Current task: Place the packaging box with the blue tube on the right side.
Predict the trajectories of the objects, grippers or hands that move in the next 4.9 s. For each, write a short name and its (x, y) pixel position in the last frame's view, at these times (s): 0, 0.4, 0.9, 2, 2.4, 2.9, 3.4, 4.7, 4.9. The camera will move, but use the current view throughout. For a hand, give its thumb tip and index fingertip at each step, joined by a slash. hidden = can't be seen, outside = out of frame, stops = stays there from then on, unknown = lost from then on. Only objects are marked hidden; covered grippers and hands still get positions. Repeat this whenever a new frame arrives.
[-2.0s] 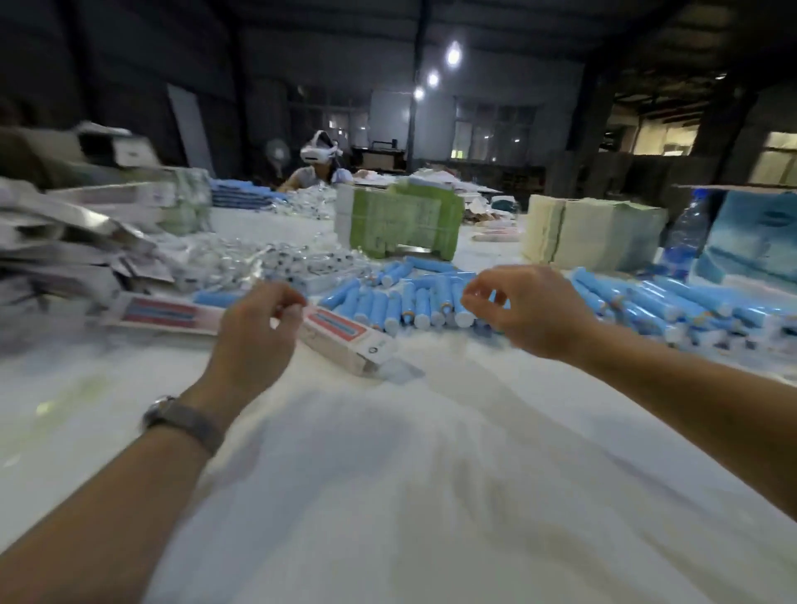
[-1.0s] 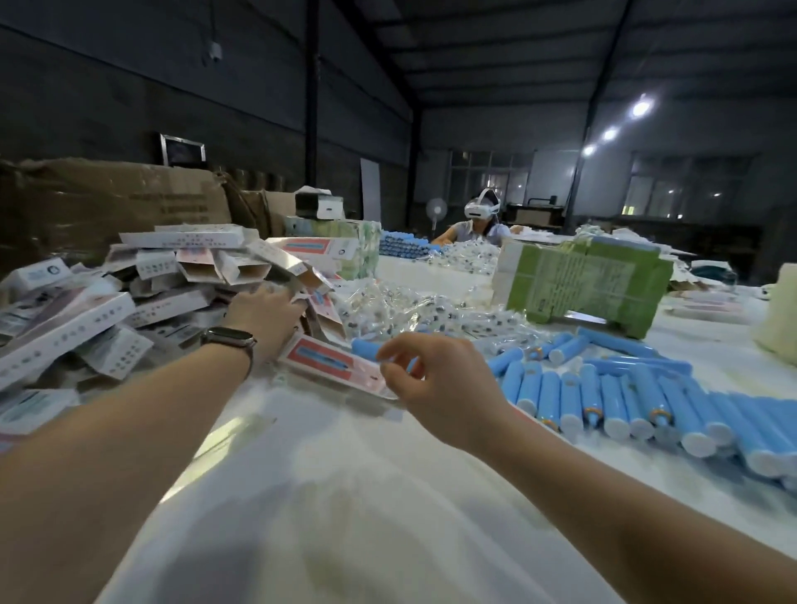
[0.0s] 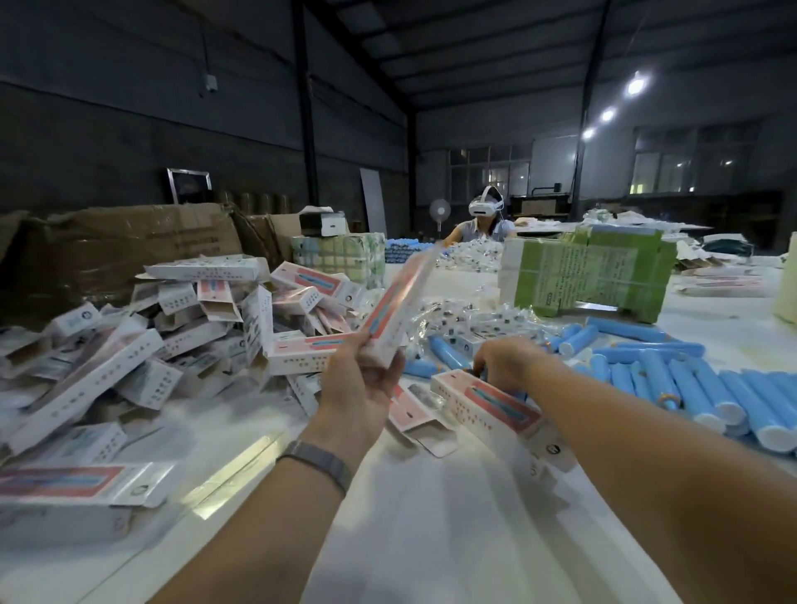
white and pink toothbrush box: (398, 308) (434, 364) (457, 376) (448, 375) (389, 358) (372, 343) (383, 346) (460, 380) (464, 391)
blue tube-shaped toothbrush handle: hidden (488, 290) (544, 134) (443, 278) hidden hidden hidden hidden hidden
left hand: (380, 328)/(387, 332) (454, 368)/(426, 338) (465, 372)/(455, 340) (456, 369)/(443, 342) (391, 346)/(382, 330) (379, 343)/(364, 319) (389, 342)/(378, 327) (462, 353)/(460, 351) (462, 351)/(449, 311)
right hand: (486, 382)/(477, 377) (490, 257)/(494, 254) (582, 42)/(573, 62) (434, 228)/(435, 238) (456, 269)/(454, 275) (412, 352)/(403, 348) (422, 293)/(423, 292) (470, 316)/(471, 279) (462, 325)/(475, 271)

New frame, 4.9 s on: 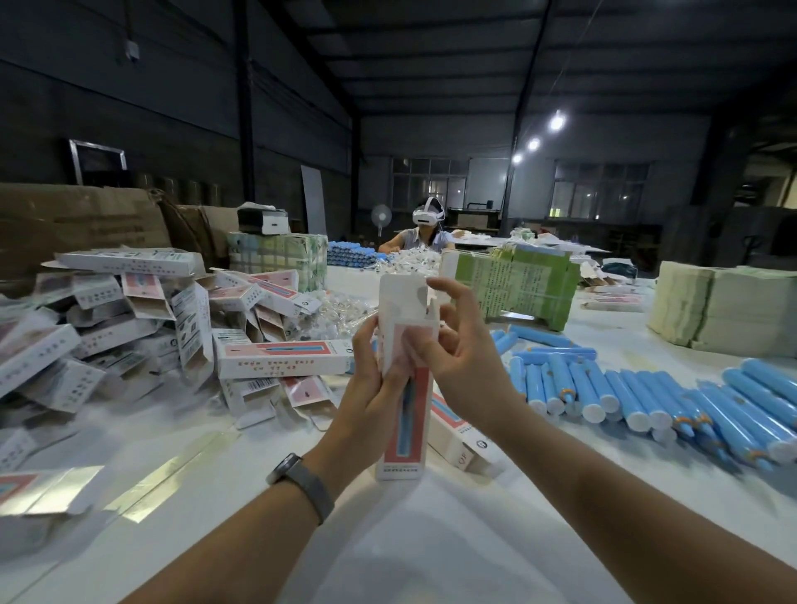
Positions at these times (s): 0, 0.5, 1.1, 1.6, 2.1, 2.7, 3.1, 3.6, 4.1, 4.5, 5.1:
white and pink toothbrush box: (407, 384) (407, 391) (406, 392) (406, 391) (405, 393) (408, 396) (406, 395) (407, 401) stops
left hand: (407, 349)/(396, 313) (399, 340)/(397, 309) (397, 339)/(400, 318) (400, 338)/(391, 298) (402, 338)/(398, 300) (404, 339)/(405, 321) (402, 341)/(399, 320) (400, 341)/(396, 309) (395, 333)/(399, 319) (390, 328)/(400, 321) (392, 326)/(404, 326)
right hand: (408, 326)/(421, 280) (410, 336)/(433, 303) (407, 336)/(412, 320) (419, 325)/(415, 321) (416, 323)/(407, 285) (415, 323)/(429, 297) (418, 327)/(419, 319) (409, 333)/(410, 317) (412, 333)/(404, 320) (417, 329)/(408, 321) (402, 331)/(401, 320)

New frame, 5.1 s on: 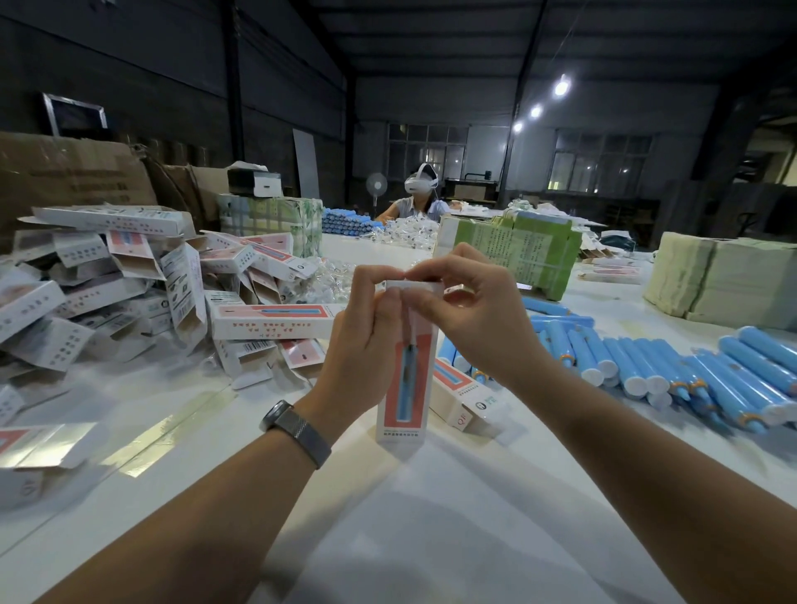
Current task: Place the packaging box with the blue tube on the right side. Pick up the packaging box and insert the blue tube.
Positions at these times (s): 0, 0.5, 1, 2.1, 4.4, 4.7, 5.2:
white and pink toothbrush box: (274, 321) (274, 321) (274, 321) (274, 321) (274, 321) (304, 320) (315, 294)
left hand: (395, 282)/(407, 283) (398, 285)/(408, 279) (405, 292)/(407, 257) (397, 288)/(399, 287) unknown
right hand: (404, 288)/(404, 277) (413, 279)/(409, 279) (411, 271)/(401, 269) (416, 299)/(418, 279) unknown

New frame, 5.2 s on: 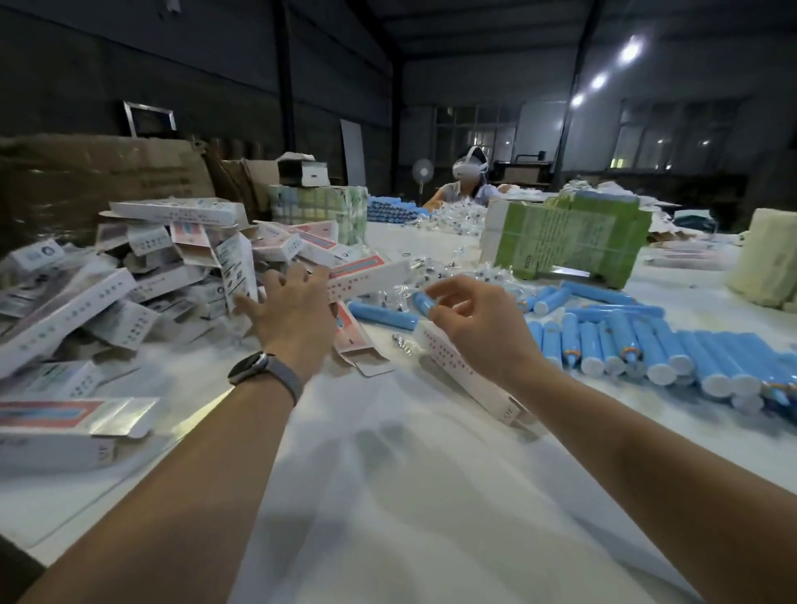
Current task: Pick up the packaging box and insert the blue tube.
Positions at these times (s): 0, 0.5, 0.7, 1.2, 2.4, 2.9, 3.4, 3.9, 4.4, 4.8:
white and pink toothbrush box: (355, 280) (434, 247) (441, 317) (424, 315) (433, 323) (445, 319) (449, 315) (432, 316) (393, 309) (324, 282)
blue tube-shaped toothbrush handle: hidden hidden hidden (533, 334) (527, 221) (519, 185) (508, 189) (473, 222) hidden hidden
left hand: (322, 308)/(324, 271) (397, 293)/(393, 286) (446, 325)/(443, 293) (419, 296)/(422, 280) (439, 271)/(419, 260) (466, 288)/(436, 261) (471, 295)/(442, 274) (457, 281)/(424, 277) (411, 272)/(385, 269) (343, 254)/(315, 251)
right hand: (433, 307)/(422, 294) (464, 275)/(471, 259) (444, 292)/(436, 275) (509, 341)/(497, 329) (492, 232)/(495, 224) (484, 209)/(545, 133) (472, 222)/(564, 66) (512, 168)/(524, 142) (428, 262)/(423, 232) (413, 288)/(401, 276)

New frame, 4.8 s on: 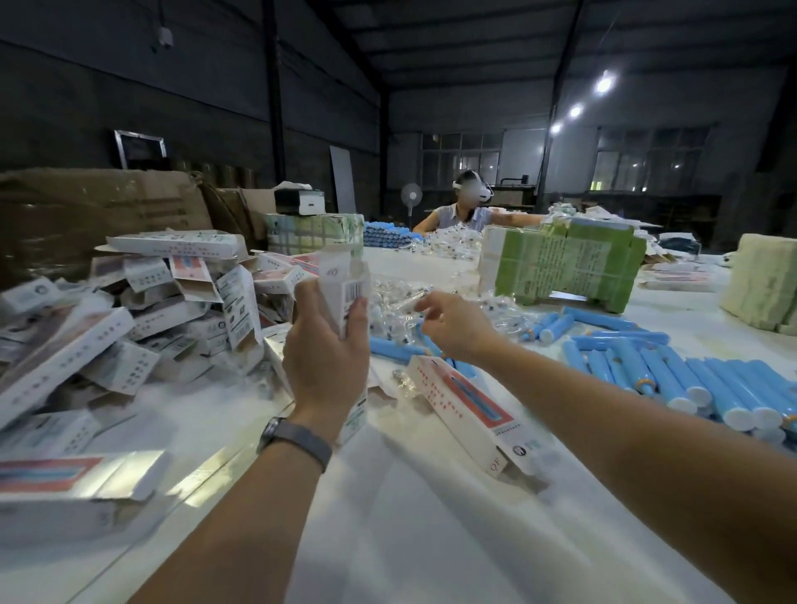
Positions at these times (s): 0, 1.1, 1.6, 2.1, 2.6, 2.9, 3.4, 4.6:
white and pink toothbrush box: (346, 326) (404, 316) (435, 327) (428, 325) (432, 368) (437, 373) (437, 374) (443, 382)
wrapped white brush head: hidden (463, 254) (481, 276) hidden hidden hidden hidden hidden
left hand: (360, 292)/(330, 289) (431, 315)/(385, 302) (457, 332)/(416, 309) (450, 322)/(409, 304) (446, 312)/(411, 278) (449, 314)/(430, 295) (449, 316)/(429, 293) (447, 319)/(437, 299)
right hand: (426, 322)/(412, 309) (508, 204)/(490, 207) (500, 227)/(488, 224) (461, 281)/(462, 272) (444, 301)/(436, 277) (447, 301)/(451, 271) (452, 305)/(441, 306) (443, 305)/(441, 299)

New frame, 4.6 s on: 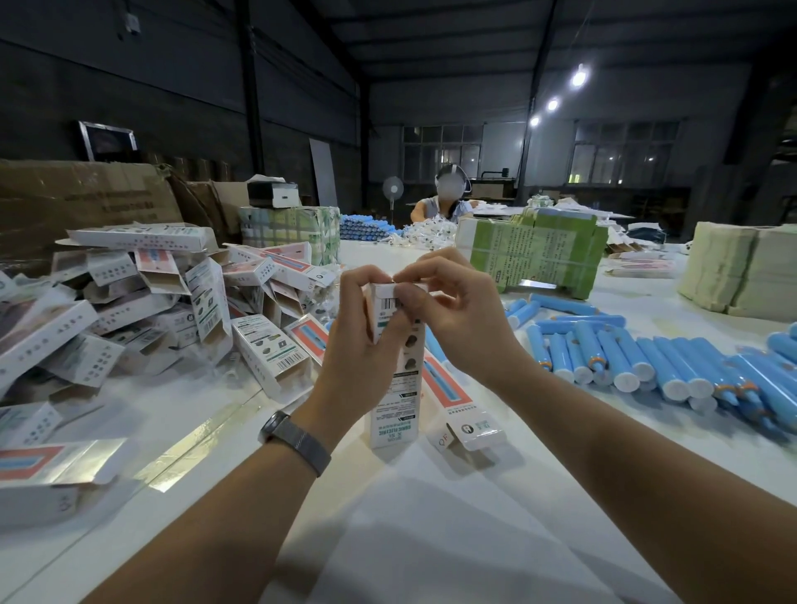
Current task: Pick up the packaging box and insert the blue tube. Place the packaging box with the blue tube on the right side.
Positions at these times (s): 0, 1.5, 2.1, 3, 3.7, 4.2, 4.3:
left hand: (401, 302)/(389, 282) (386, 288)/(388, 287) (385, 287)/(386, 285) unknown
right hand: (397, 289)/(394, 282) (400, 267)/(401, 278) (412, 273)/(396, 273) unknown

